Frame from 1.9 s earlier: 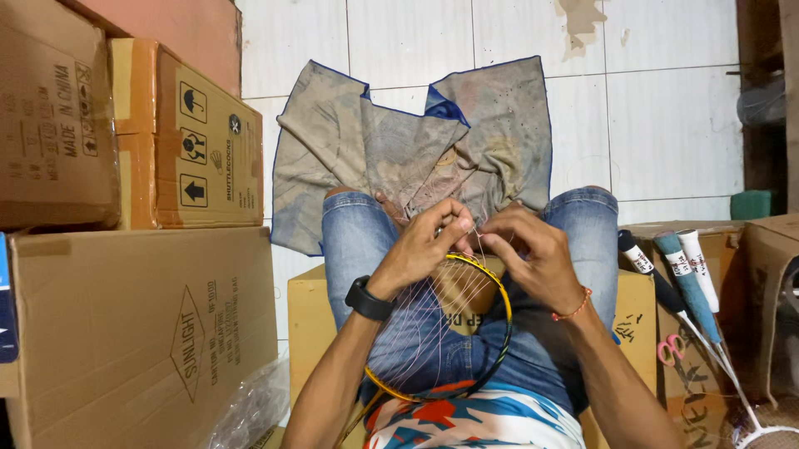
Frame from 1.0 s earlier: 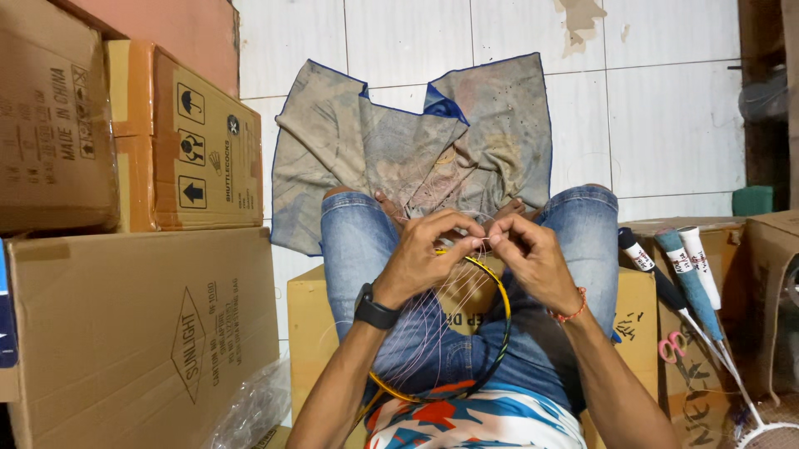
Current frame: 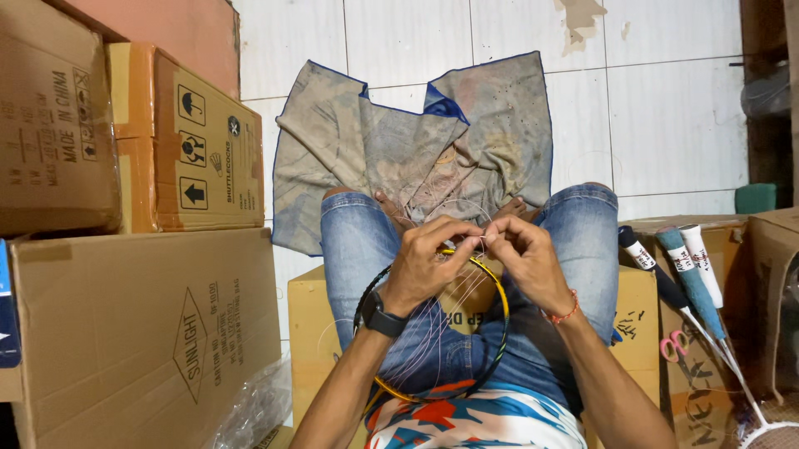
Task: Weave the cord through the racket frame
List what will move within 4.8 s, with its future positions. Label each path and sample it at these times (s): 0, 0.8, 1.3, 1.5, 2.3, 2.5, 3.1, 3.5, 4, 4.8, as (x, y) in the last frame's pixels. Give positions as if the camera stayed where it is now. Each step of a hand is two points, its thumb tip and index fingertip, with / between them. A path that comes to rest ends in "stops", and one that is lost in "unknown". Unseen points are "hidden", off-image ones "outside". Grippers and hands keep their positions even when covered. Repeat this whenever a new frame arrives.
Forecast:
right hand: (483, 236)/(480, 239) (482, 238)/(479, 240) (482, 241)/(475, 236) (486, 240)/(481, 234) (486, 246)/(485, 245) (486, 245)/(484, 243) (483, 246)/(479, 246) (480, 244)/(476, 241) (481, 244)/(476, 239) (478, 233)/(475, 217)

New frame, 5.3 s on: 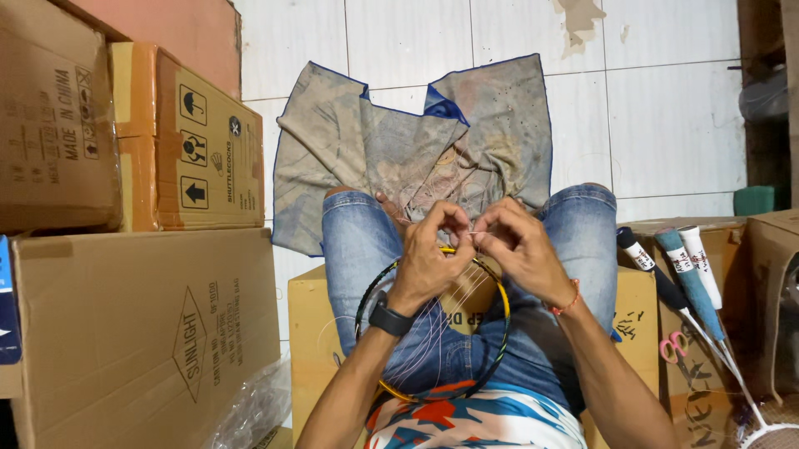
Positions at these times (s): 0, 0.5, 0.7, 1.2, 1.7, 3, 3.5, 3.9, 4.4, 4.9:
yellow and black badminton racket: (433, 324) (430, 326) (430, 326) (430, 324) (427, 324) (488, 206) (497, 121) (411, 69) (186, 81) (308, 77)
thin pink racket string: (474, 234) (522, 216) (519, 217) (460, 233) (455, 245) (477, 219) (471, 201) (445, 216) (397, 220) (413, 229)
left hand: (467, 237)/(466, 221) (457, 232)/(467, 231) (461, 230)/(470, 230) (450, 221)/(459, 220) (445, 211)/(458, 216) (391, 226)/(406, 230) (461, 228)/(456, 260) (424, 204)/(429, 214) (273, 224)/(285, 226) (350, 224)/(361, 228)
right hand: (476, 234)/(476, 231) (742, 161)/(705, 120) (715, 159)/(707, 107) (706, 136)/(583, 121) (541, 210)/(485, 222) (587, 136)/(552, 145) (621, 98)/(575, 84) (457, 236)/(474, 271) (544, 151)/(538, 169) (510, 191)/(509, 209)

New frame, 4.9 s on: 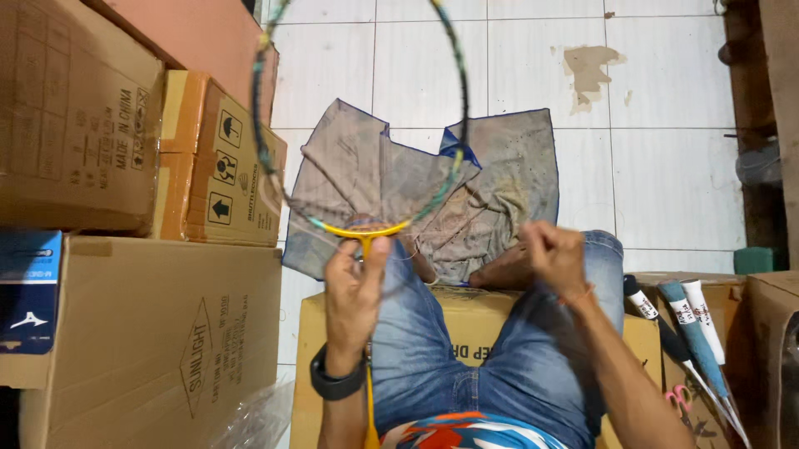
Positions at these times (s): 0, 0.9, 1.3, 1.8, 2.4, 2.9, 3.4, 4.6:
yellow and black badminton racket: (362, 112) (396, 100) (451, 101) (454, 95) (476, 99) (440, 143) (466, 151) (437, 134)
thin pink racket string: (431, 256) (474, 270) (462, 243) (491, 217) (468, 287) (493, 285) (508, 281) (489, 277)
left hand: (384, 242)/(391, 247) (415, 231)/(424, 240) (448, 248)/(450, 237) (447, 243)/(447, 237) (468, 235)/(467, 245) (441, 256)/(431, 281) (464, 272)/(463, 292) (469, 258)/(428, 287)
right hand: (524, 227)/(523, 244) (513, 236)/(516, 221) (466, 262)/(478, 298) (531, 246)/(514, 213) (469, 310)/(492, 339) (549, 268)/(540, 297) (556, 260)/(538, 282) (507, 267)/(503, 286)

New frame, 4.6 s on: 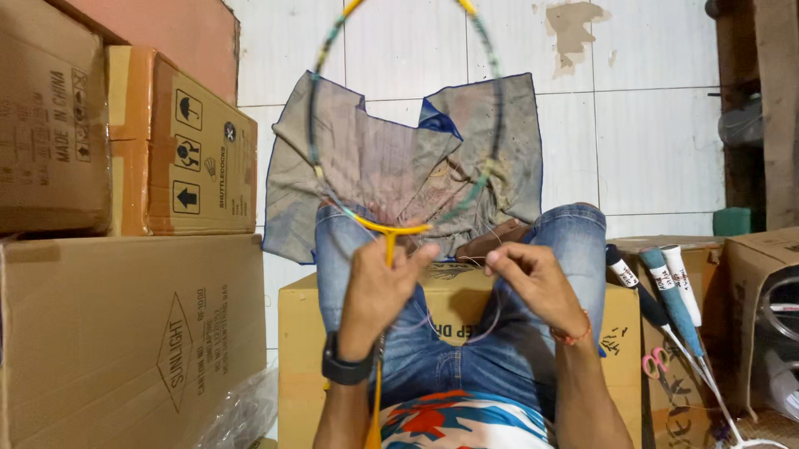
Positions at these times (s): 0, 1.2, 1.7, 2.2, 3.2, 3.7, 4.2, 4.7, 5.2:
yellow and black badminton racket: (404, 112) (506, 133) (488, 126) (471, 129) (365, 119) (350, 131) (336, 134) (332, 136) (363, 127)
thin pink racket string: (468, 263) (481, 268) (478, 262) (477, 258) (493, 246) (500, 268) (494, 244) (493, 241) (486, 245)
left hand: (445, 247)/(403, 278) (476, 273)/(460, 296) (465, 270)/(456, 261) (446, 257)/(427, 279) (374, 236)/(372, 235) (362, 237)/(360, 257) (350, 235)/(348, 254) (350, 239)/(354, 251) (375, 243)/(366, 255)
right hand: (486, 252)/(482, 272) (488, 265)/(503, 289) (495, 268)/(487, 279) (496, 265)/(490, 283) (576, 248)/(570, 266) (591, 241)/(579, 257) (661, 238)/(644, 254) (653, 245)/(636, 258) (613, 244)/(595, 256)

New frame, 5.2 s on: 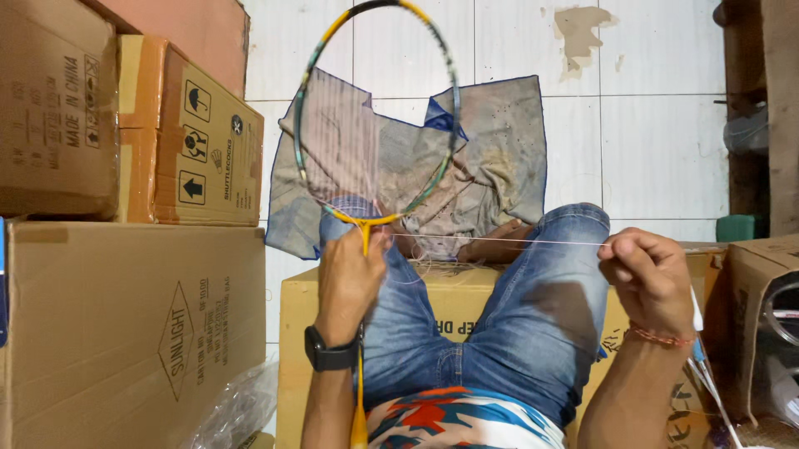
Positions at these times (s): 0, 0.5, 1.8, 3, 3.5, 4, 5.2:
yellow and black badminton racket: (375, 118) (404, 105) (358, 111) (518, 127) (398, 115) (345, 127) (469, 127)
thin pink racket string: (493, 239) (494, 241) (503, 236) (479, 258) (473, 254) (552, 215) (503, 262)
left hand: (382, 235)/(373, 247) (394, 242)/(399, 254) (368, 224)/(371, 250) (466, 263)/(453, 287) (398, 240)/(390, 204) (365, 236)/(347, 258) (437, 260)/(444, 271)
right hand: (620, 241)/(602, 252) (593, 242)/(587, 261) (638, 240)/(621, 253) (481, 264)/(477, 263) (523, 248)/(516, 242) (662, 244)/(656, 231) (587, 276)/(578, 261)

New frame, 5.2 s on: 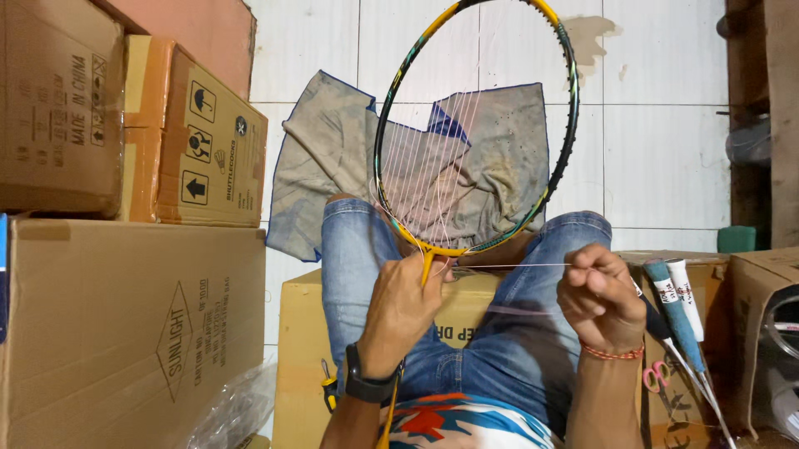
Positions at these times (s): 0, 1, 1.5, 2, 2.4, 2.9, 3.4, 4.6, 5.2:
yellow and black badminton racket: (473, 131) (491, 141) (478, 132) (470, 138) (483, 132) (494, 134) (492, 136) (493, 145) (481, 246)
thin pink racket string: (506, 266) (512, 260) (474, 267) (465, 314) (480, 289) (484, 279) (481, 277) (483, 259) (512, 239)
left hand: (440, 264)/(446, 274) (456, 275)/(465, 282) (462, 266)/(468, 252) (458, 279)/(449, 304) (466, 266)/(453, 289) (473, 273)/(483, 275) (469, 277)/(481, 262) (473, 289)/(473, 249) (463, 370)/(461, 380)
right hand: (590, 282)/(581, 266) (557, 268)/(549, 256) (487, 276)/(457, 276) (470, 305)/(488, 330) (496, 289)/(491, 291) (484, 291)/(484, 301) (485, 288)/(482, 295) (491, 275)/(477, 273) (565, 183)/(555, 186)

